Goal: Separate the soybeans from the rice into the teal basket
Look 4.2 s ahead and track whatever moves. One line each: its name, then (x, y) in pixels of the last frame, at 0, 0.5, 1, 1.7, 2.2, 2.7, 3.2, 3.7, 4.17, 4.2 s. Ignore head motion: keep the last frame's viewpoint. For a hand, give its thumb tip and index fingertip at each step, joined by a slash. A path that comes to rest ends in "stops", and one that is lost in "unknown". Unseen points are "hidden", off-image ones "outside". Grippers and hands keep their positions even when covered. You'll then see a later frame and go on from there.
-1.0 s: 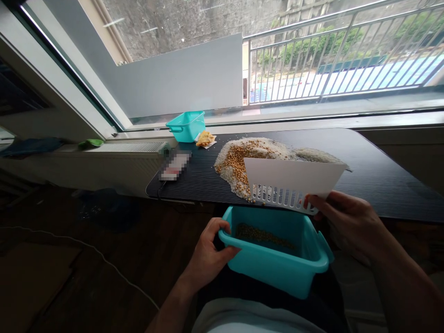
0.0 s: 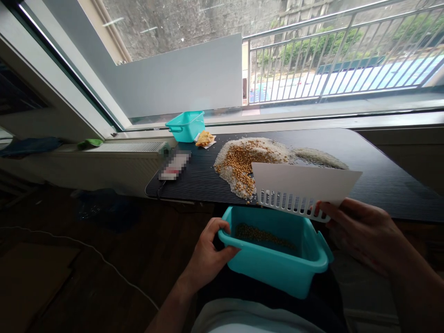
white slotted plastic scraper: (290, 185) (292, 184) (289, 184) (304, 179) (287, 175) (292, 181) (294, 189) (284, 182) stops

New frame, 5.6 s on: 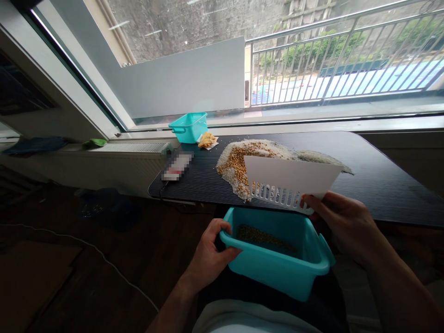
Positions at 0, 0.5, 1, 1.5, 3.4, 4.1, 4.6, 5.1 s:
white slotted plastic scraper: (290, 182) (283, 187) (273, 186) (290, 183) hidden (265, 186) (270, 183) (229, 180)
teal plastic basket with beans: (275, 253) (274, 253) (276, 254) (274, 253) (272, 253) (246, 245) (240, 244) (234, 245)
left hand: (239, 244)/(228, 238) (238, 244)/(228, 237) (238, 245)/(228, 237) (238, 244)/(226, 238) (236, 242)/(225, 237) (215, 231)/(204, 230) (211, 230)/(200, 230) (205, 230)/(193, 230)
right hand: (299, 194)/(297, 201) (297, 197)/(293, 202) (289, 198)/(288, 205) (295, 195)/(294, 203) unknown

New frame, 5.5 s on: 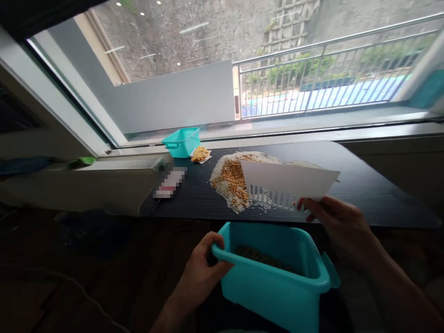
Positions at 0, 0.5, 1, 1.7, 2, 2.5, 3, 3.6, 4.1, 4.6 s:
white slotted plastic scraper: (287, 185) (288, 179) (280, 181) (282, 183) (283, 183) (284, 185) (280, 185) (282, 188) (282, 191) (280, 195)
left hand: (232, 253)/(217, 253) (235, 255)/(223, 256) (238, 259)/(224, 257) (238, 258)/(223, 257) (240, 257)/(224, 256) (236, 260)/(222, 256) stops

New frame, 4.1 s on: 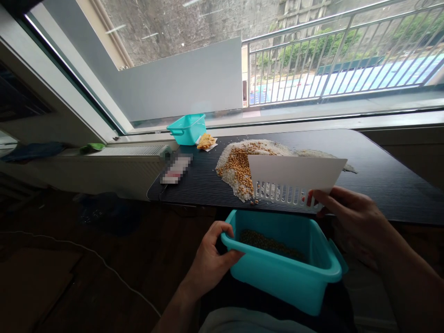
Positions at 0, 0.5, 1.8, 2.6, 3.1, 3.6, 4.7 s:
white slotted plastic scraper: (294, 181) (292, 186) (306, 181) (302, 184) (303, 167) (291, 168) (298, 182)
right hand: (311, 191)/(305, 199) (304, 196)/(306, 202) (311, 194)/(305, 203) (315, 197)/(311, 205) (311, 176)/(307, 186) (304, 177)/(298, 185) (316, 193)/(309, 202)

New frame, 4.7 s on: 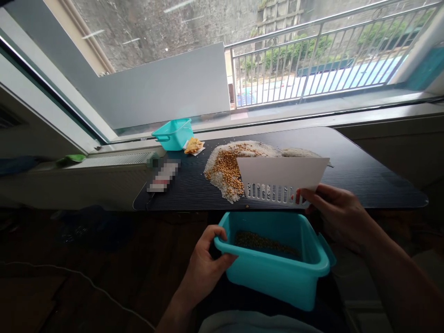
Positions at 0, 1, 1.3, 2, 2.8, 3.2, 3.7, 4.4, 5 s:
white slotted plastic scraper: (282, 179) (277, 173) (258, 181) (256, 185) (288, 169) (267, 173) (263, 175) (269, 176) (262, 174)
teal plastic basket with beans: (273, 259) (270, 257) (266, 256) stops
left hand: (236, 246)/(224, 244) (237, 246)/(222, 245) (231, 247)/(219, 245) (229, 247)/(216, 245) stops
right hand: (297, 189)/(293, 198) (295, 182)/(291, 192) (279, 190)/(275, 198) (277, 193)/(273, 200) (296, 181)/(295, 189) (280, 181)/(279, 190) (277, 183)/(277, 192) (280, 185)/(284, 194) (275, 182)/(277, 193)

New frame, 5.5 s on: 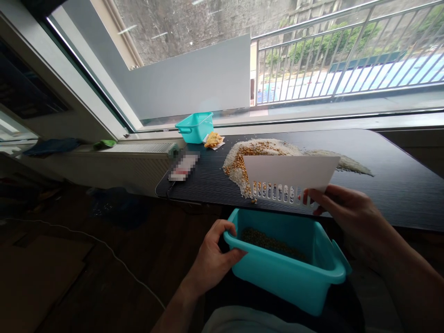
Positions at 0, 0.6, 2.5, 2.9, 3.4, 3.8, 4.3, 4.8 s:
white slotted plastic scraper: (289, 179) (295, 181) (322, 179) (318, 171) (314, 174) (313, 174) (310, 174) (318, 175)
right hand: (307, 188)/(303, 200) (310, 191)/(306, 200) (331, 190)/(325, 199) (325, 179)/(322, 190) (327, 184)/(320, 193) (327, 184)/(320, 194) (325, 185)/(317, 195) (334, 188)/(325, 198)

